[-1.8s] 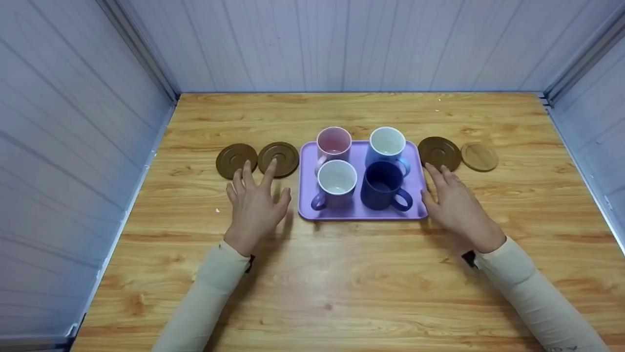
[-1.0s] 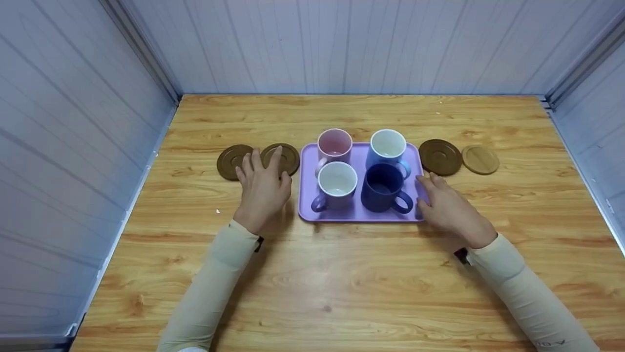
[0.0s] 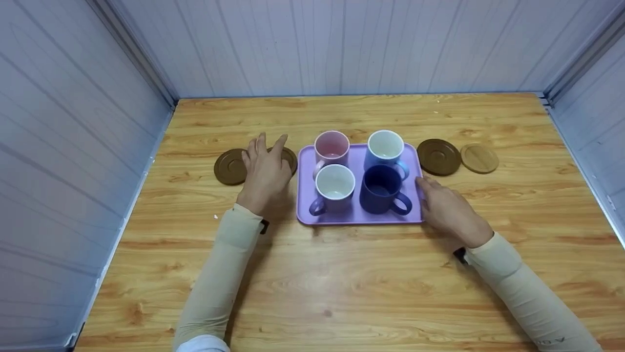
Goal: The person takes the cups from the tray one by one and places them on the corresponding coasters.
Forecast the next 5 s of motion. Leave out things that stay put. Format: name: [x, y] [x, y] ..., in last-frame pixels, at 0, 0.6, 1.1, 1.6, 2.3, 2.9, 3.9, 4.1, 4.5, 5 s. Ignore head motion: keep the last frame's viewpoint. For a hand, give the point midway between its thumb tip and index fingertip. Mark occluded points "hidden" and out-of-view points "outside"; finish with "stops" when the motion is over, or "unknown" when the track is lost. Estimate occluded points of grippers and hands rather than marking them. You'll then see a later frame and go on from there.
dark brown round coaster: [278, 162] [278, 162] [278, 162] [278, 162] [279, 160] [279, 154] [278, 144] [279, 142] [280, 139] [285, 134]
left hand: [281, 146] [280, 144] [287, 154] [288, 160] [286, 160] [287, 150] [284, 140] [284, 138] [285, 134] [290, 129]

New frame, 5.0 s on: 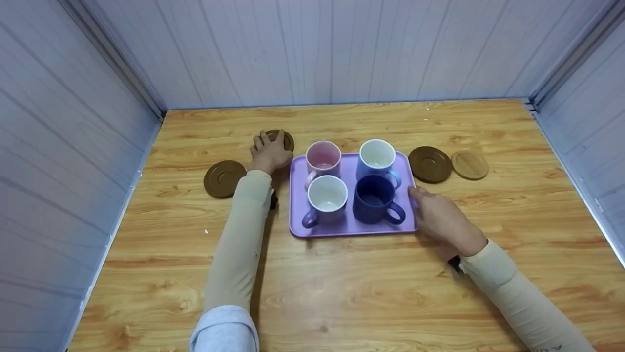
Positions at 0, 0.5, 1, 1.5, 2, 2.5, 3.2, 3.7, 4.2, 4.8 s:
dark brown round coaster: [275, 145] [281, 140] [289, 138] [297, 134] [300, 135] stops
left hand: [281, 140] [287, 134] [295, 132] [301, 130] [305, 131] unknown

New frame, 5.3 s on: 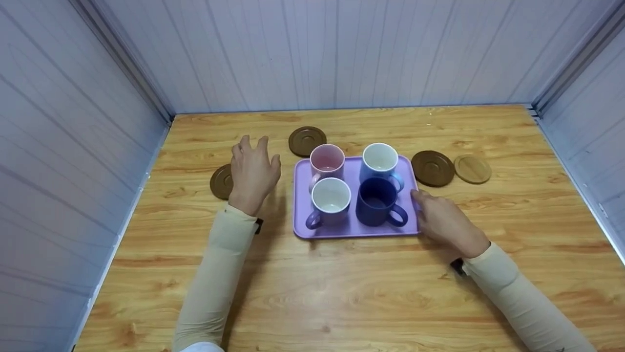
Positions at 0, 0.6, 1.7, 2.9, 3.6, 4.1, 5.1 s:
dark brown round coaster: [229, 182] [229, 182] [229, 182] [233, 179] [233, 179] [236, 175] [248, 164]
left hand: [269, 145] [257, 147] [240, 159] [242, 167] [242, 169] [244, 166] [258, 157]

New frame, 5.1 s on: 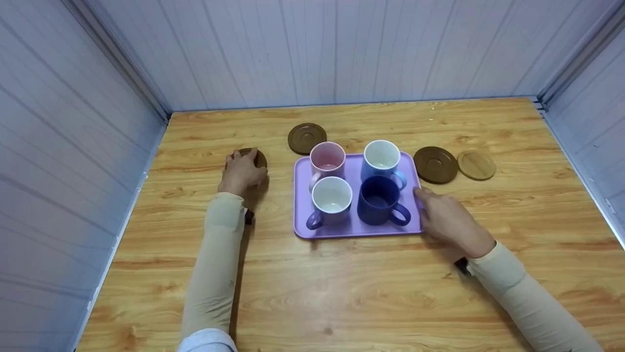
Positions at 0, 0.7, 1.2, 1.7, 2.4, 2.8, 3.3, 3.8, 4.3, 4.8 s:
dark brown round coaster: [247, 163] [251, 155] [251, 149] stops
left hand: [257, 155] [259, 149] [259, 143] [261, 138] [264, 137] [265, 137] [259, 126] [262, 121] [271, 150] [284, 174]

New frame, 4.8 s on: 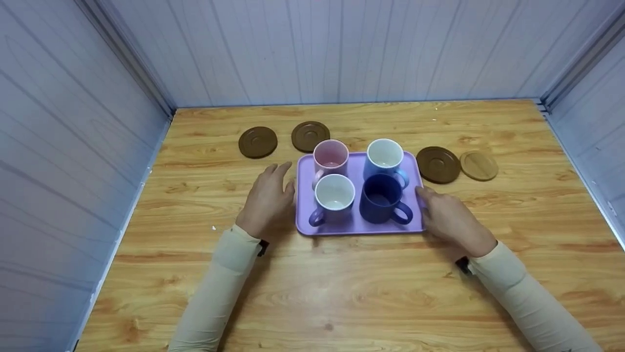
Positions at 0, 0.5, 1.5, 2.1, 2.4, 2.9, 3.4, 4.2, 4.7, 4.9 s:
left hand: [288, 171] [297, 185] [300, 189] stops
right hand: [416, 195] [416, 195] [415, 196] [415, 195] [415, 195] [417, 196] [432, 173] [424, 148] [419, 158] [420, 160]

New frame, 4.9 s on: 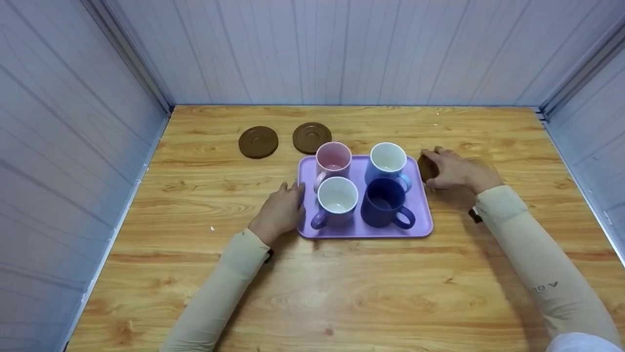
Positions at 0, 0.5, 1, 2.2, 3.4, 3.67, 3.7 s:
dark brown round coaster: [436, 168] [436, 167] [432, 159] [413, 138] [390, 136] stops
right hand: [421, 164] [420, 165] [419, 153] [400, 128] [378, 133] stops

